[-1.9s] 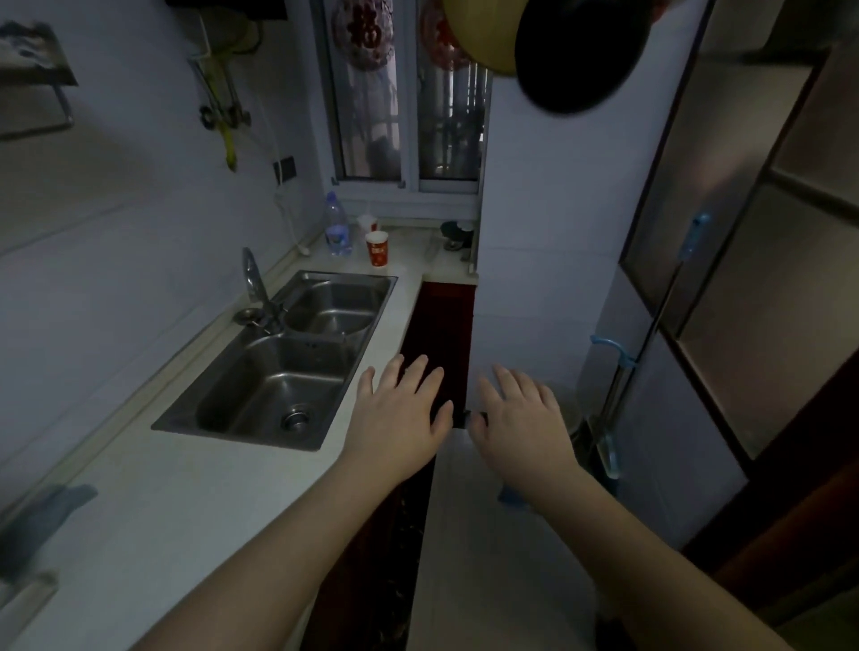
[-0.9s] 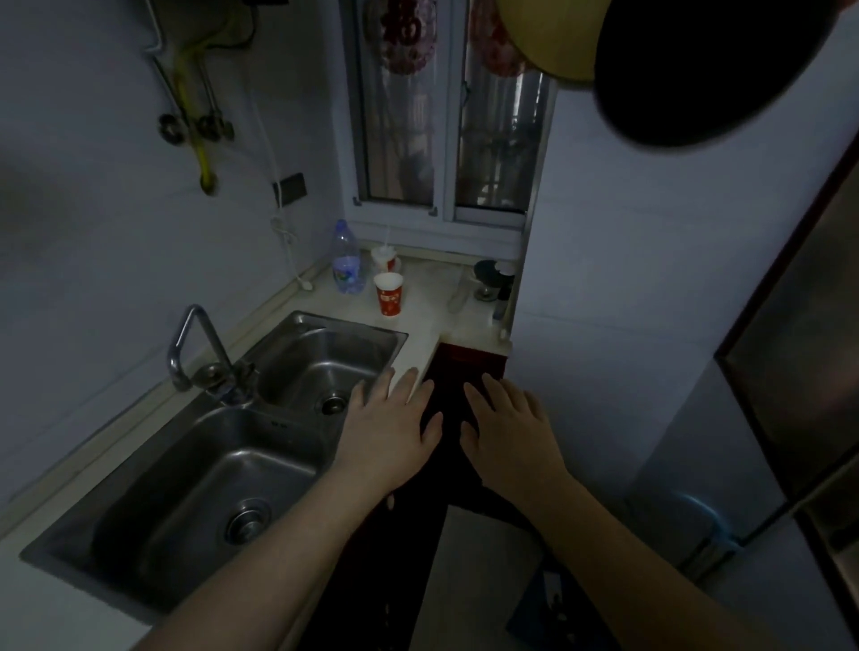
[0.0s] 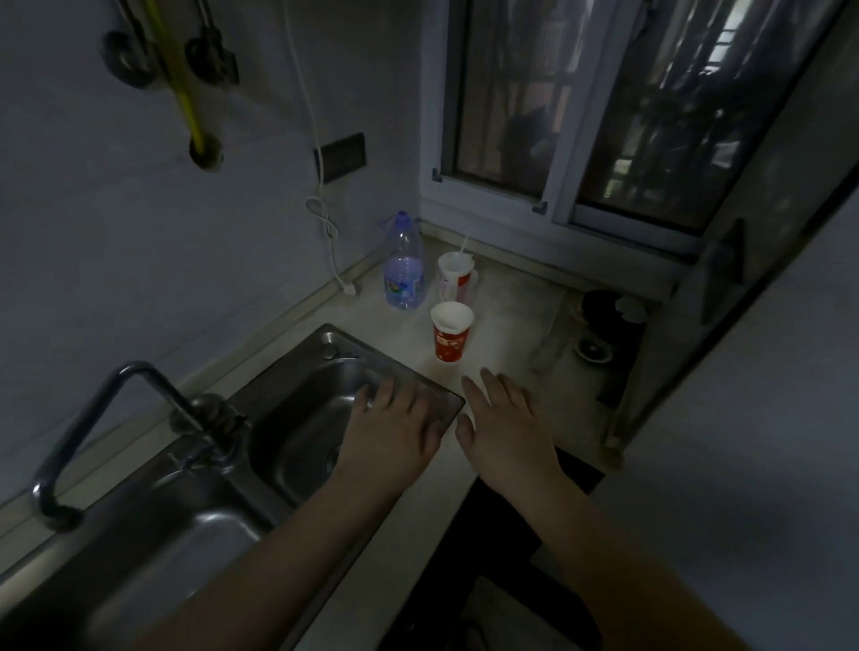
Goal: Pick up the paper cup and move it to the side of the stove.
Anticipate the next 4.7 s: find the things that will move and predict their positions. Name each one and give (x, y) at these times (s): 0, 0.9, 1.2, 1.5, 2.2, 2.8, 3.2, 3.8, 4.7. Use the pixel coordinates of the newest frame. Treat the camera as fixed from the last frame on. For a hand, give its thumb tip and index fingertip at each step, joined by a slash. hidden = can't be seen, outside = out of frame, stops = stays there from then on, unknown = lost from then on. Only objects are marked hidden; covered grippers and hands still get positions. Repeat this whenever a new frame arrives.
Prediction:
red and white paper cup: (451, 332) (451, 332) (447, 328) (449, 317) (440, 301) (353, 318) (246, 431) outside hidden
left hand: (432, 428)/(420, 412) (449, 358)/(437, 358) (438, 353)/(440, 362) (428, 350)/(436, 360) (411, 333)/(433, 342) (341, 350)/(358, 361) (245, 453)/(278, 458) outside unknown
right hand: (458, 409)/(465, 370) (438, 327)/(446, 290) (439, 328)/(451, 297) (442, 319)/(452, 283) (431, 312)/(443, 262) (341, 340)/(350, 269) (228, 465)/(228, 362) outside unknown

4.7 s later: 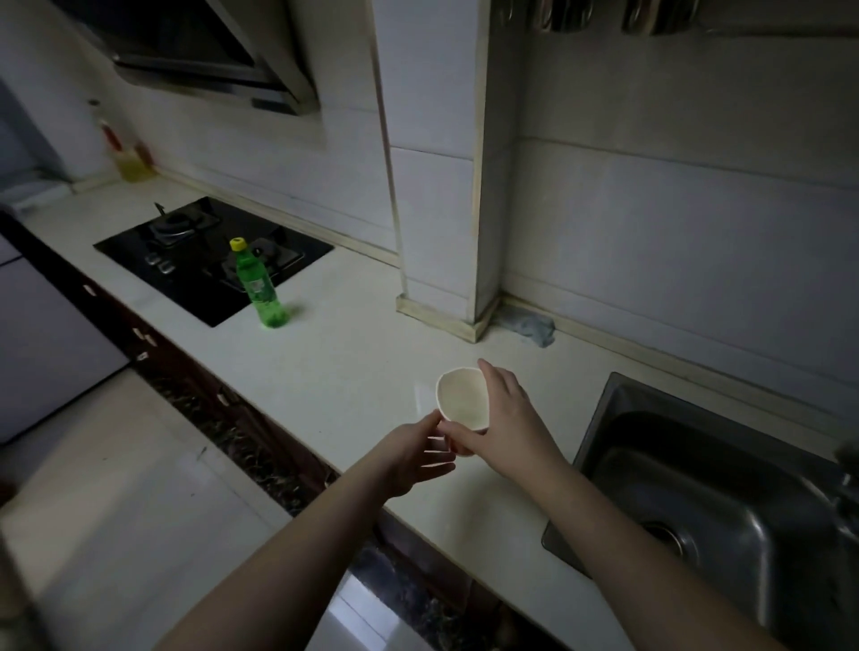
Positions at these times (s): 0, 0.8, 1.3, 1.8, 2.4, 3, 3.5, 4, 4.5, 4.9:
red and white paper cup: (463, 403) (422, 393) (409, 385) stops
left hand: (448, 415)/(457, 440) (411, 405)/(418, 420) (395, 393)/(404, 403) (396, 396)/(404, 406) (375, 373)/(384, 379) (354, 395)/(353, 368) (297, 394)/(294, 366) (210, 371)/(213, 344) (196, 349)/(200, 325) (219, 323)/(221, 307)
right hand: (441, 420)/(484, 351) (401, 404)/(438, 353) (382, 392)/(425, 350) (385, 394)/(425, 353) (399, 377)/(421, 349) (380, 406)/(395, 389) (318, 393)/(328, 362) (226, 363)/(234, 334) (219, 337)/(225, 313) (235, 305)/(241, 287)

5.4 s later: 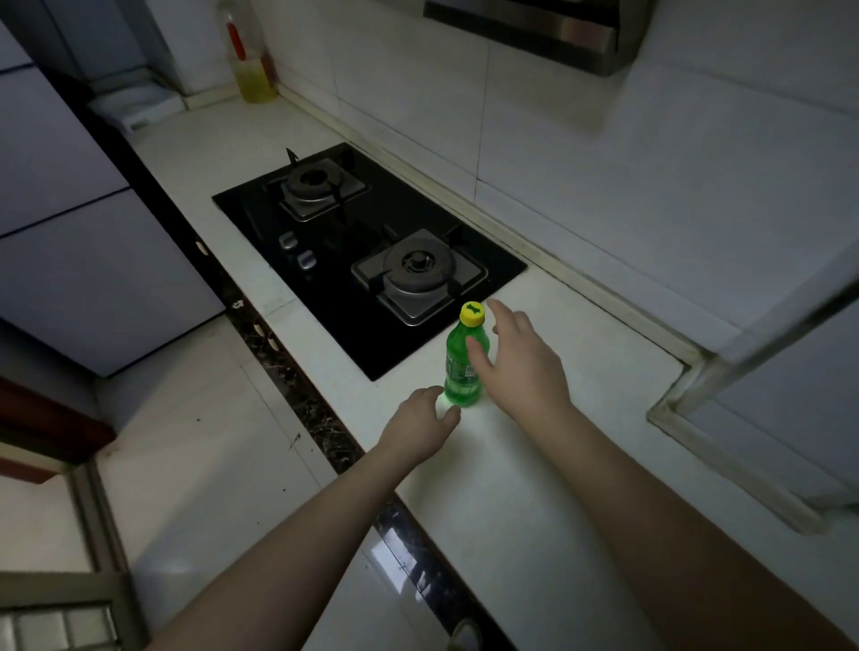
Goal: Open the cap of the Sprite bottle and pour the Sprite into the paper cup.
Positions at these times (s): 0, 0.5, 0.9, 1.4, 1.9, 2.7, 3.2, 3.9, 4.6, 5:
green Sprite bottle: (464, 360) (463, 365) (461, 369) (448, 398) (401, 477) (403, 539) (410, 603) (459, 594) (475, 627) outside
yellow bottle cap: (472, 314) (470, 313) (470, 320) (470, 343) (422, 436) (434, 606) outside outside outside outside
left hand: (457, 406)/(438, 383) (471, 399)/(448, 384) (480, 402)/(445, 362) (471, 437)/(451, 394) (420, 523)/(399, 470) (391, 627)/(374, 560) outside outside/(424, 607) outside outside
right hand: (472, 336)/(491, 294) (453, 310)/(479, 309) (454, 313)/(481, 317) (440, 326)/(475, 339) (396, 407)/(456, 461) (367, 546)/(495, 629) outside (550, 599)/outside outside outside

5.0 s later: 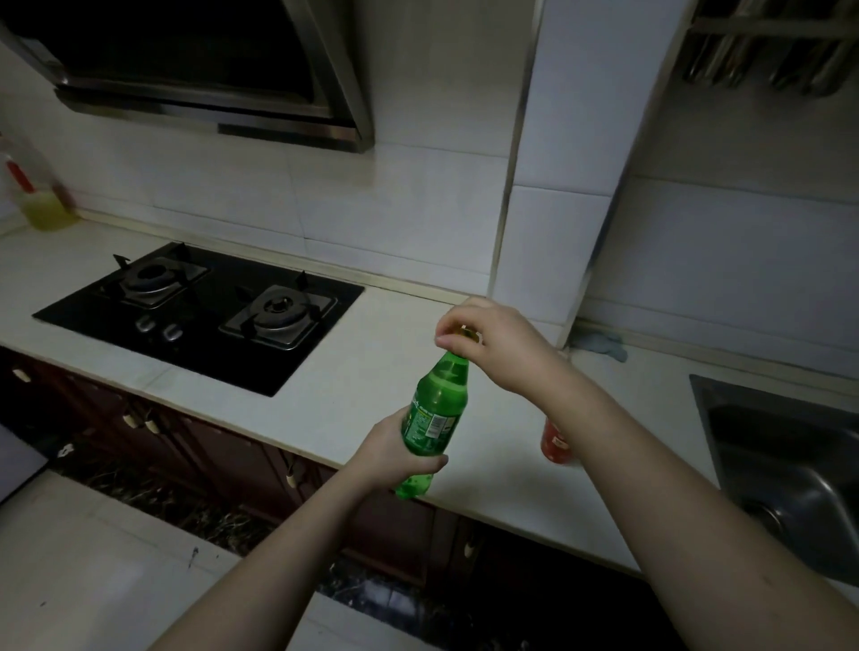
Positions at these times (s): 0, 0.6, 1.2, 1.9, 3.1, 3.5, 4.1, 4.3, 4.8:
green Sprite bottle: (434, 416) (532, 409) (554, 424) (522, 440) (513, 448) (513, 445) (517, 441) stops
yellow bottle cap: (468, 333) (586, 339) (631, 353) (616, 392) (610, 401) stops
left hand: (444, 460)/(434, 430) (544, 452)/(533, 419) (571, 463)/(554, 432) (522, 478)/(509, 450) (509, 482)/(492, 457) (508, 478)/(490, 453) (512, 473)/(494, 445) (510, 471)/(492, 444) (507, 467)/(490, 438)
right hand: (436, 337)/(433, 336) (576, 351)/(566, 335) (631, 360)/(615, 343) (610, 399)/(611, 385) (603, 406)/(604, 392) stops

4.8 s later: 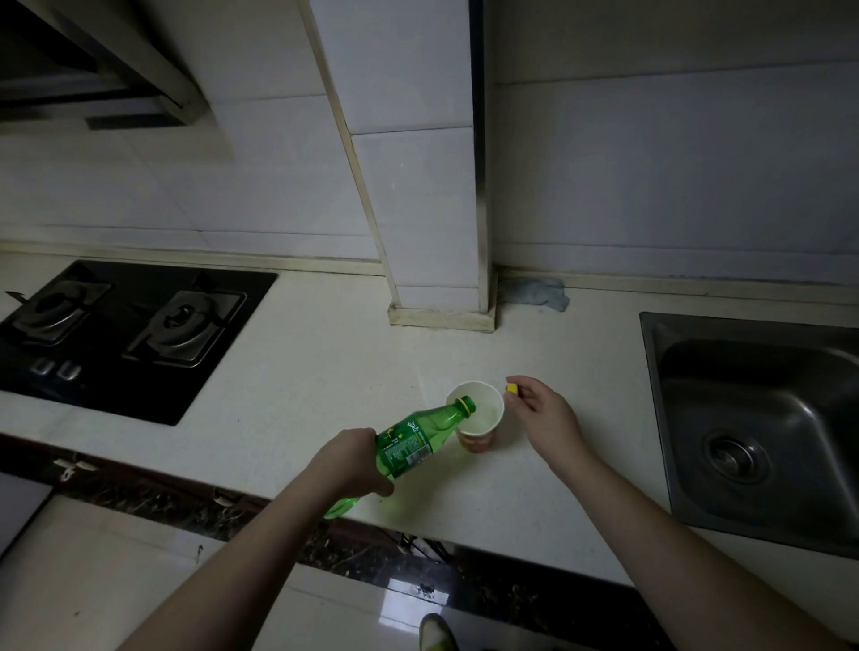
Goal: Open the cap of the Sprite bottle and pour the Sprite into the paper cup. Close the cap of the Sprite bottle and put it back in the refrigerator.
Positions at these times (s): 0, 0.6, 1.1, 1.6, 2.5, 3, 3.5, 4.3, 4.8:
green Sprite bottle: (404, 446) (404, 443) (404, 443) (405, 442) (406, 444) (407, 448) (420, 441) (435, 436) (433, 435)
yellow bottle cap: (513, 389) (512, 389) (513, 392) (513, 391) (512, 394) (513, 396) (510, 378) (486, 380) (475, 371)
left hand: (391, 487)/(378, 452) (389, 484)/(375, 451) (389, 483)/(376, 450) (389, 483)/(377, 451) (391, 486)/(378, 454) (394, 491)/(382, 458) (421, 490)/(409, 454) (434, 484)/(426, 445) (437, 485)/(427, 446)
right hand: (506, 395)/(506, 380) (506, 394)/(505, 380) (507, 397)/(506, 384) (506, 397)/(505, 384) (507, 398)/(505, 385) (507, 402)/(507, 388) (506, 384)/(509, 367) (488, 390)/(473, 365) (504, 349)/(500, 365)

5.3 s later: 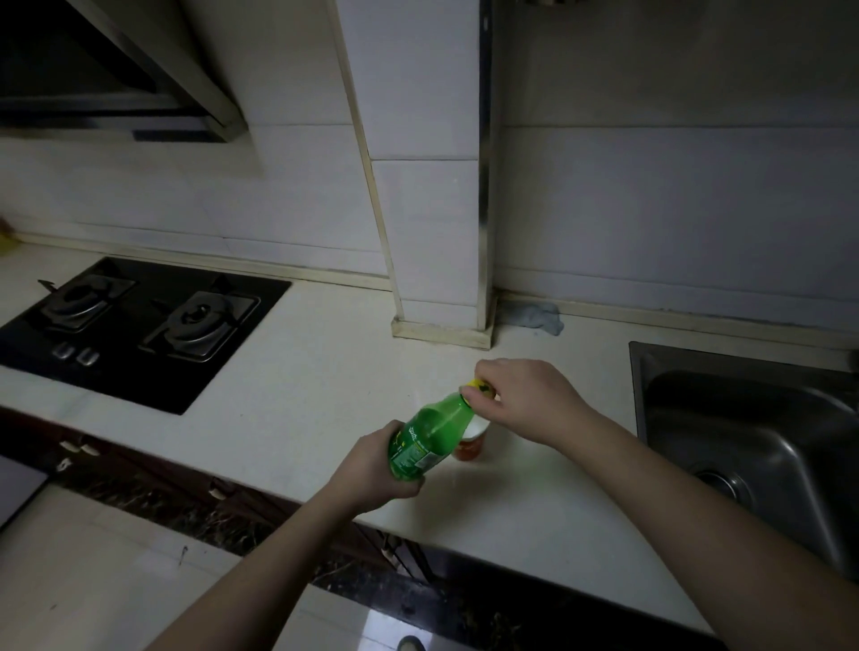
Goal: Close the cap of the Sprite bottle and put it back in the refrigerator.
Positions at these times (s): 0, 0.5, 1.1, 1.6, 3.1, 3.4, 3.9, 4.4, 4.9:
green Sprite bottle: (425, 440) (430, 447) (424, 467) (384, 449) (199, 367) (205, 352) (210, 359) (221, 362) (213, 362)
yellow bottle cap: (478, 387) (487, 392) (472, 421) (422, 410) (189, 329) (195, 321) (199, 331) (209, 336) (209, 334)
left hand: (421, 483)/(415, 446) (427, 491)/(420, 449) (423, 505)/(414, 461) (384, 488)/(378, 448) (247, 392)/(228, 368) (249, 376)/(232, 361) (252, 388)/(236, 377) (256, 383)/(227, 368) (154, 417)/(139, 404)
right hand: (465, 391)/(488, 390) (461, 378)/(502, 404) (446, 410)/(471, 410) (407, 407)/(441, 404) (181, 358)/(209, 347) (190, 347)/(214, 336) (194, 357)/(218, 342) (214, 372)/(247, 342) (171, 414)/(176, 404)

